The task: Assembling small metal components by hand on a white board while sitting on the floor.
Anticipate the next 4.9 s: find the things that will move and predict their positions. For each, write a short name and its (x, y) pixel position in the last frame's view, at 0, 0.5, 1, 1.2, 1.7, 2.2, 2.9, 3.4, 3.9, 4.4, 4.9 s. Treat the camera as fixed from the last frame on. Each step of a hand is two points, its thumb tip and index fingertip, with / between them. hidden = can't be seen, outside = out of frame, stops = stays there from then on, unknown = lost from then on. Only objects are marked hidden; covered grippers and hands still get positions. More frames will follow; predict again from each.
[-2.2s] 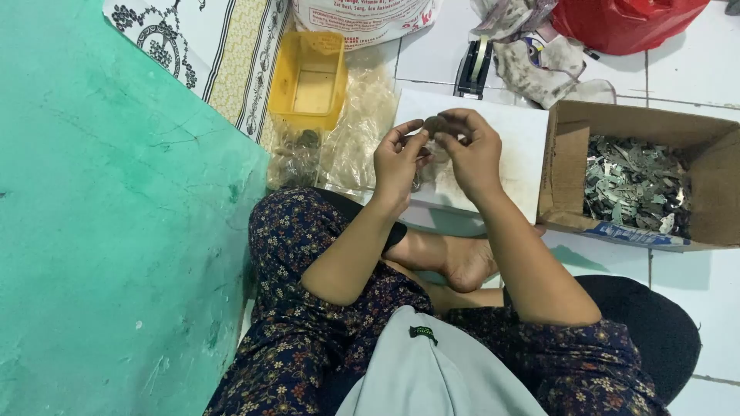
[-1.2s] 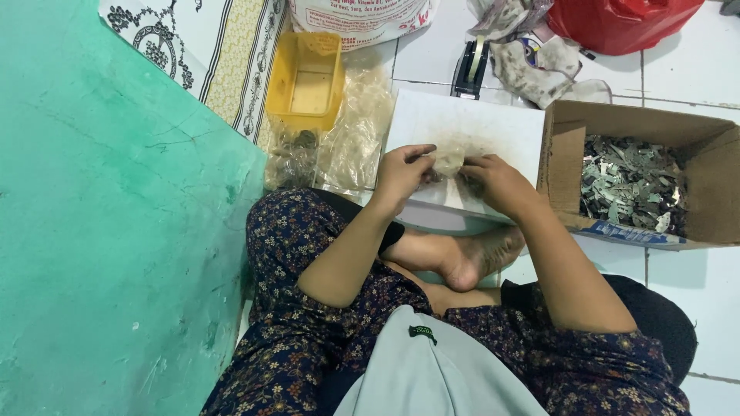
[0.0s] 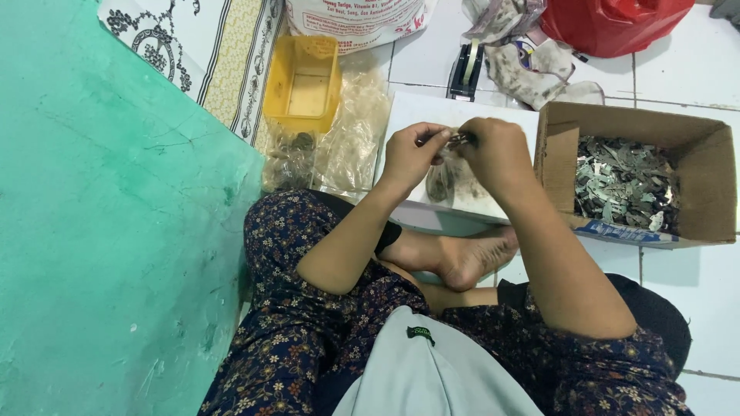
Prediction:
clear plastic bag of metal discs: (441, 176) (441, 171) (456, 164) (457, 170) (454, 179) (458, 167) (451, 169) stops
left hand: (448, 133)/(447, 133) (460, 144)/(458, 138) (430, 157)/(452, 158) (438, 154)/(440, 161) (450, 140)/(446, 123) (469, 185)/(444, 166) (460, 129)/(458, 122) (442, 122)/(439, 117) (435, 135)/(440, 128) (429, 134)/(443, 132) (444, 147)/(439, 125)
right hand: (465, 151)/(462, 134) (466, 153)/(472, 131) (480, 158)/(479, 145) (489, 152)/(478, 152) (487, 152)/(493, 141) (476, 136)/(482, 125) (483, 119)/(493, 112) (470, 125)/(474, 128) (477, 142)/(469, 133) (464, 153)/(473, 140) (461, 157)/(468, 139)

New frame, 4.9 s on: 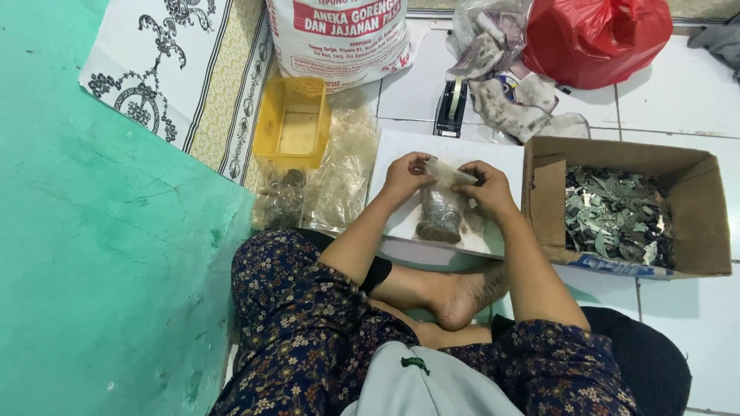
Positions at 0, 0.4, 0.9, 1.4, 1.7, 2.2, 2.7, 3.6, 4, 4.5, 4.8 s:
clear plastic bag of metal discs: (442, 206) (440, 213) (455, 221) (447, 215) (447, 214) (447, 213) (455, 217) (449, 215) (447, 216) (447, 211) (447, 205)
left hand: (438, 181)/(433, 159) (416, 185)/(426, 181) (450, 217)/(453, 186) (444, 220)/(450, 187) (444, 219)/(450, 189) (443, 218)/(449, 190) (450, 217)/(450, 190) stops
right hand: (455, 191)/(462, 173) (462, 195)/(461, 189) (462, 200)/(460, 187) (452, 207)/(451, 189) (452, 207)/(450, 190) (451, 207)/(450, 191) (468, 173)/(468, 174) (456, 139)/(466, 142) (453, 137)/(464, 141) (456, 152)/(468, 151) (464, 155)/(471, 154)

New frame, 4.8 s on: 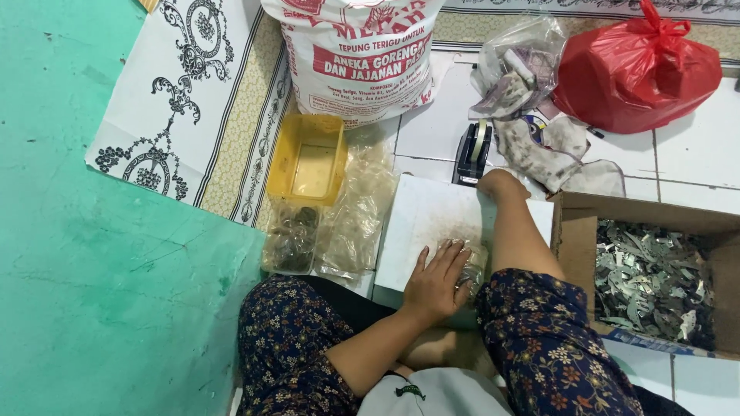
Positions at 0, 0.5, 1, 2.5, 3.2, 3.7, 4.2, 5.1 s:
clear plastic bag of metal discs: (471, 270) (468, 280) (471, 281) (462, 272) (457, 286) (471, 281) (474, 289) (476, 289)
left hand: (471, 281)/(470, 248) (474, 283)/(463, 250) (475, 286)/(460, 245) (459, 259)/(457, 235) (432, 279)/(447, 267) (463, 280)/(448, 268) (473, 309)/(455, 268) (458, 281)/(452, 261)
right hand: (487, 192)/(494, 189) (527, 166)/(533, 169) (466, 265)/(467, 265) (455, 300)/(491, 284) (469, 306)/(480, 288) (474, 286)/(498, 275) (489, 299)/(495, 271) (510, 278)/(512, 265)

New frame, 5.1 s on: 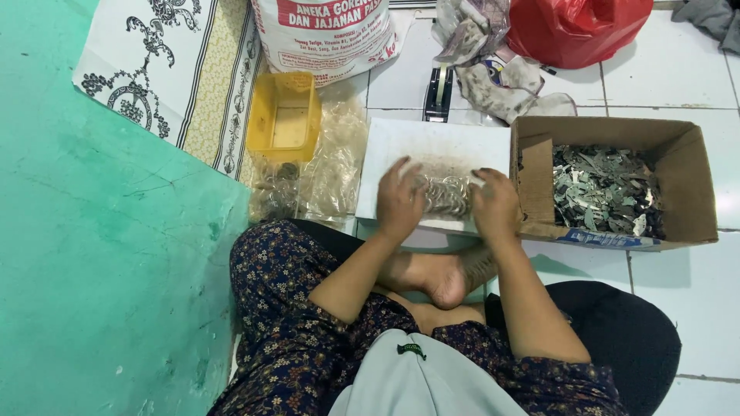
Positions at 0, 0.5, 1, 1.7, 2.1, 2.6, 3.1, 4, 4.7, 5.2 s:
clear plastic bag of metal discs: (444, 194) (440, 197) (438, 194) (359, 176) (270, 165) (262, 165) (266, 164) hidden (278, 175) (278, 175)
left hand: (427, 184)/(420, 167) (430, 216)/(422, 209) (429, 208)/(419, 195) (347, 172)/(328, 165) (258, 169)/(238, 159) (253, 174)/(243, 161) (270, 190)/(257, 171) (286, 172)/(287, 159) (544, 191)/(556, 178) (571, 213)/(578, 204)
right hand: (473, 185)/(474, 172) (444, 221)/(459, 190) (447, 199)/(457, 169) (367, 173)/(371, 159) (289, 165)/(289, 141) (278, 166)/(273, 152) (283, 170)/(280, 169) (306, 167)/(296, 154) (565, 195)/(566, 182) (598, 227)/(592, 219)

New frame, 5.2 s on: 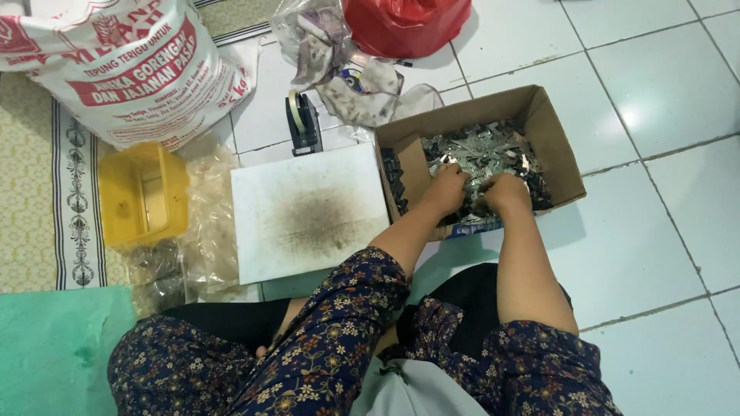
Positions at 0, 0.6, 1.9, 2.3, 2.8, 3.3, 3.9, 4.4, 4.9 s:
flat silver metal plates: hidden hidden (456, 164) (451, 165) (448, 162) (358, 170) (324, 201) (327, 207) (327, 207)
left hand: (461, 190)/(466, 178) (457, 187)/(461, 186) (461, 171)/(449, 161) (456, 173)/(448, 165) (456, 168)/(441, 159) (363, 182)/(355, 175) (301, 214)/(290, 202) (432, 169)/(435, 158) (463, 171)/(458, 169)
right hand: (487, 198)/(481, 191) (488, 195)/(486, 196) (485, 172)/(488, 161) (483, 188)/(482, 184) (470, 167)/(473, 167) (368, 183)/(372, 174) (338, 204)/(339, 194) (451, 158)/(454, 149) (483, 180)/(475, 171)

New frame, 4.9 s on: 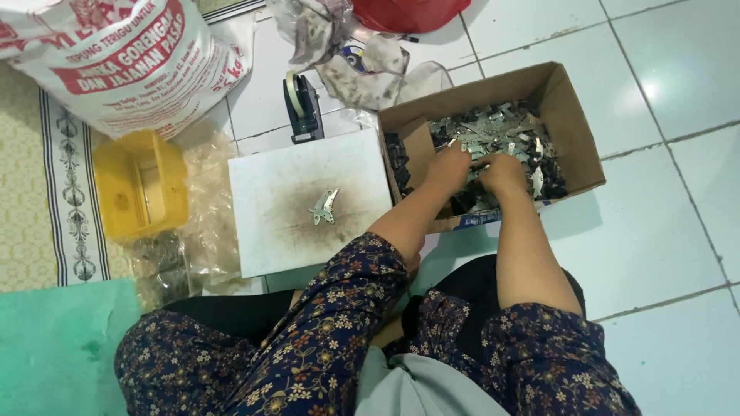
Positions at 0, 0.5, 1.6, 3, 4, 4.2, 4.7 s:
left hand: (466, 165)/(460, 163) (460, 168)/(464, 163) (457, 143)/(447, 130) (447, 151)/(436, 136) (467, 152)/(455, 139) (472, 152)/(457, 139) (464, 148)/(450, 137)
right hand: (487, 174)/(479, 165) (492, 160)/(493, 154) (474, 162)/(469, 154) (473, 176)/(476, 170) (485, 145)/(493, 142) (471, 150)/(481, 152) (480, 157)/(487, 145)

